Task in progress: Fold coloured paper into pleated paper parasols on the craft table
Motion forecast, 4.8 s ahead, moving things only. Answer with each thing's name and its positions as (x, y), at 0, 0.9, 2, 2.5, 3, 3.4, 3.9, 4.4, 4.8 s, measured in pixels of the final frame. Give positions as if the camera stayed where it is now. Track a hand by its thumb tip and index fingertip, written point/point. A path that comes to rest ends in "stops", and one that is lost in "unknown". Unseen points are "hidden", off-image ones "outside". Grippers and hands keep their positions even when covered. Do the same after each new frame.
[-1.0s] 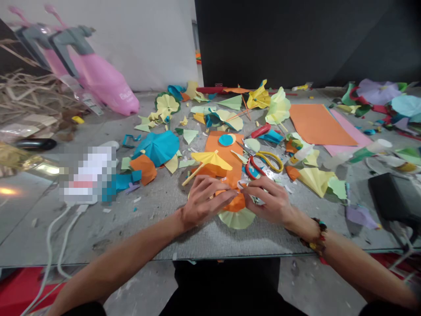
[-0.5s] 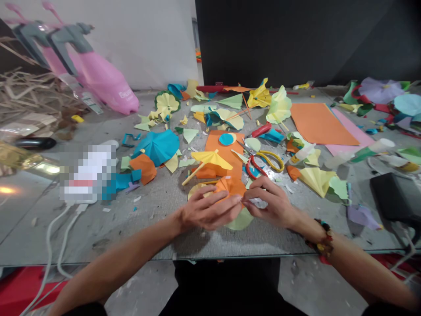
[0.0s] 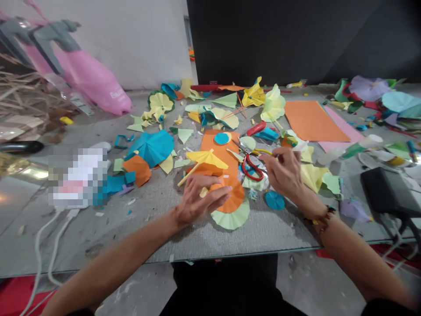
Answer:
white tape roll: (274, 169) (259, 169) (261, 163) stops
left hand: (224, 194)/(229, 190) (227, 203)/(240, 202) (224, 184)/(228, 172) (226, 181)/(227, 178) (228, 183)/(229, 180) (229, 185)/(229, 180) (230, 185)/(229, 176) (230, 186)/(228, 175) (228, 183)/(224, 174)
right hand: (267, 162)/(260, 160) (248, 177)/(246, 167) (237, 185)/(237, 184) (237, 182)/(236, 183) (235, 184)/(236, 187) (234, 185)/(237, 188) (234, 185)/(237, 188) (234, 187)/(235, 189) (232, 187)/(234, 186)

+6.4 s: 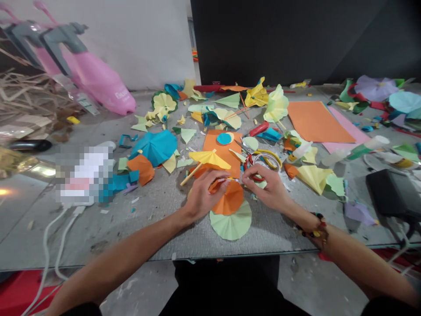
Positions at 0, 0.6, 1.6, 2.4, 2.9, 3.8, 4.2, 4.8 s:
white tape roll: (264, 163) (263, 164) (245, 182) (271, 170) (257, 161) stops
left hand: (227, 182)/(229, 177) (225, 182)/(228, 175) (231, 190)/(233, 187) (227, 192)/(236, 192) (225, 191)/(233, 190) (229, 192)/(241, 186) (233, 194)/(244, 188) (223, 183)/(228, 176)
right hand: (244, 179)/(243, 180) (255, 167)/(253, 159) (243, 188)/(237, 188) (265, 162)/(261, 155) (257, 169)/(245, 162) (247, 188)/(242, 183) (245, 189)/(242, 187) (241, 185)/(242, 182)

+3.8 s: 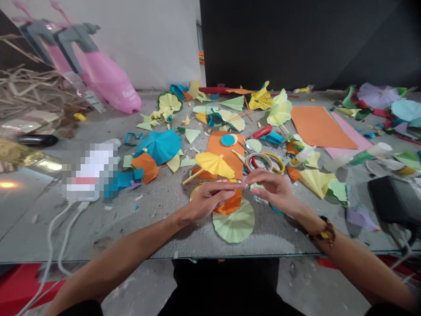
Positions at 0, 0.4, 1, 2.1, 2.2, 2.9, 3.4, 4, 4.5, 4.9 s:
left hand: (233, 192)/(244, 188) (237, 194)/(248, 190) (227, 184)/(232, 177) (231, 185)/(233, 181) (231, 187)/(233, 180) (233, 188)/(233, 181) (233, 190)/(234, 181) (231, 186)/(230, 181) (232, 183)/(228, 174) (235, 185)/(230, 173)
right hand: (251, 190)/(246, 184) (249, 190)/(246, 188) (244, 186)/(245, 183) (238, 189)/(236, 192) (238, 189)/(236, 192) (237, 188)/(236, 191) (237, 189)/(236, 192) (236, 188)/(234, 188) (236, 186)/(235, 186) (235, 189)/(234, 191)

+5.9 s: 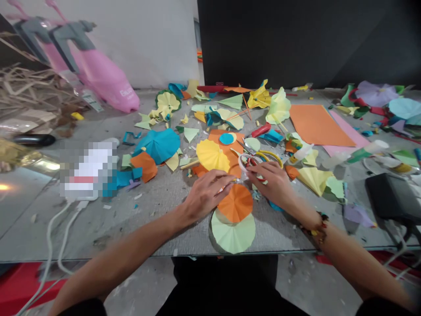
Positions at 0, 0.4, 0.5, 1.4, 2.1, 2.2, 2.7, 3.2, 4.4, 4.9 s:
white tape roll: (251, 164) (241, 175) (241, 175) (244, 180) (247, 183) (252, 182) (262, 164) (265, 161) stops
thin rolled yellow paper stick: (230, 179) (226, 179) (226, 179) hidden (226, 179) (226, 178) (229, 179) (220, 180) (229, 178) (230, 179)
left hand: (231, 186)/(236, 178) (232, 187)/(235, 181) (232, 187)/(235, 182) (227, 189)/(237, 187) (225, 191)/(240, 192) (224, 192)/(236, 192) (228, 180)/(235, 168) (238, 192)/(247, 178) (234, 196)/(227, 184) (230, 182)/(231, 182)
right hand: (248, 174)/(245, 171) (240, 186)/(235, 184) (240, 186)/(236, 184) (244, 184)/(241, 187) (242, 184)/(240, 185) (251, 175)/(248, 177) (254, 165)/(253, 154) (245, 179)/(242, 181) (242, 189)/(243, 184) (242, 185)/(242, 185)

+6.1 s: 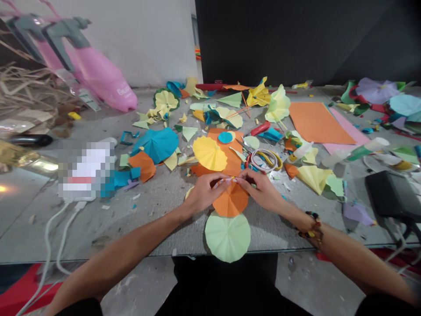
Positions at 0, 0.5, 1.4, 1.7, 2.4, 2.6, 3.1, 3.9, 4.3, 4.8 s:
white tape roll: (264, 160) (264, 160) (264, 160) (264, 160) (264, 160) (264, 160) (263, 161) (241, 176) (244, 179) (245, 181)
left hand: (232, 181)/(232, 184) (233, 182)/(232, 184) (232, 183)/(231, 183) (231, 181)/(229, 181) (232, 182)/(231, 182) (234, 185)/(233, 185) (229, 183)/(231, 177) (230, 186)/(234, 183) (231, 189)/(234, 187) (229, 191)/(238, 192)
right hand: (237, 179)/(238, 183) (237, 179)/(237, 184) (236, 181)/(234, 185) (236, 183)/(233, 181) (235, 184)/(234, 172) (235, 186)/(238, 177) (256, 169)/(252, 161) (241, 187)/(237, 186) (243, 185)/(236, 186) (244, 186)/(239, 187)

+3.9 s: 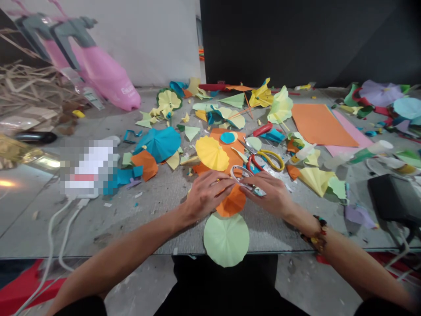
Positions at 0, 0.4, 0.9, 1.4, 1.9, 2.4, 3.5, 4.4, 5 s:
white tape roll: (243, 176) (246, 179) (248, 181) (279, 167) (262, 162) stops
thin rolled yellow paper stick: (227, 179) (229, 180) (227, 177) (225, 212) (230, 179) stops
left hand: (232, 186)/(236, 183) (233, 189)/(235, 187) (231, 191)/(239, 192) (238, 223)/(242, 229) (234, 193)/(238, 188) (234, 191)/(240, 189) (235, 188)/(233, 172) (232, 182)/(233, 179) (233, 187)/(234, 185)
right hand: (243, 187)/(238, 186) (245, 185)/(238, 186) (246, 186)/(241, 187) (270, 159)/(265, 160) (257, 165)/(257, 149) (245, 191)/(241, 185) (242, 183)/(246, 172) (241, 177)/(239, 182) (239, 185)/(237, 185)

